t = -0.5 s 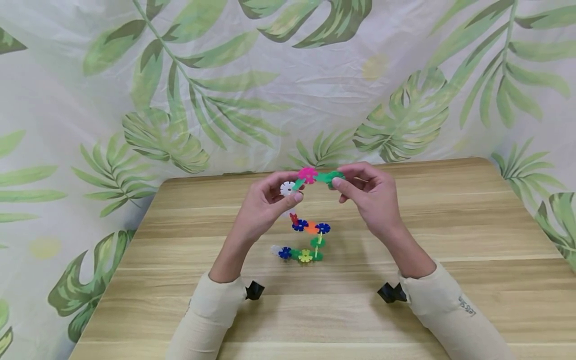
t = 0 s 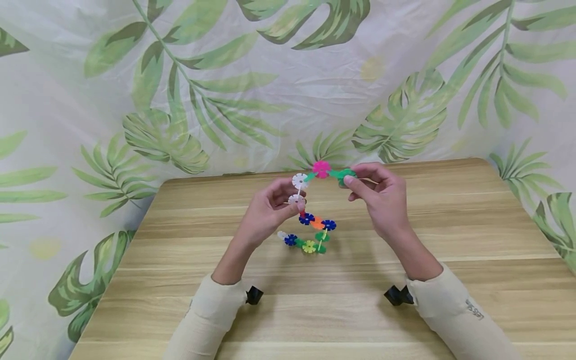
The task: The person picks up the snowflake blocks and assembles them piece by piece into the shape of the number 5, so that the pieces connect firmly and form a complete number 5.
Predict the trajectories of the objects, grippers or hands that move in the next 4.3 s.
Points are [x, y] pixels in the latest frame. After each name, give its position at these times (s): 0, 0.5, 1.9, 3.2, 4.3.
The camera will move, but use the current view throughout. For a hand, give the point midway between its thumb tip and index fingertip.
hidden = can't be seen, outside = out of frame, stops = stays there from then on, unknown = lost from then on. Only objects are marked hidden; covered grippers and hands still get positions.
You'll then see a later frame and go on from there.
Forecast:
multicolored snowflake block assembly: [307, 218] [304, 215] [302, 226] [313, 238] [318, 240]
left hand: [292, 196] [293, 195] [303, 208] [312, 221] [266, 237]
right hand: [337, 176] [344, 181] [342, 202] [336, 226] [338, 234]

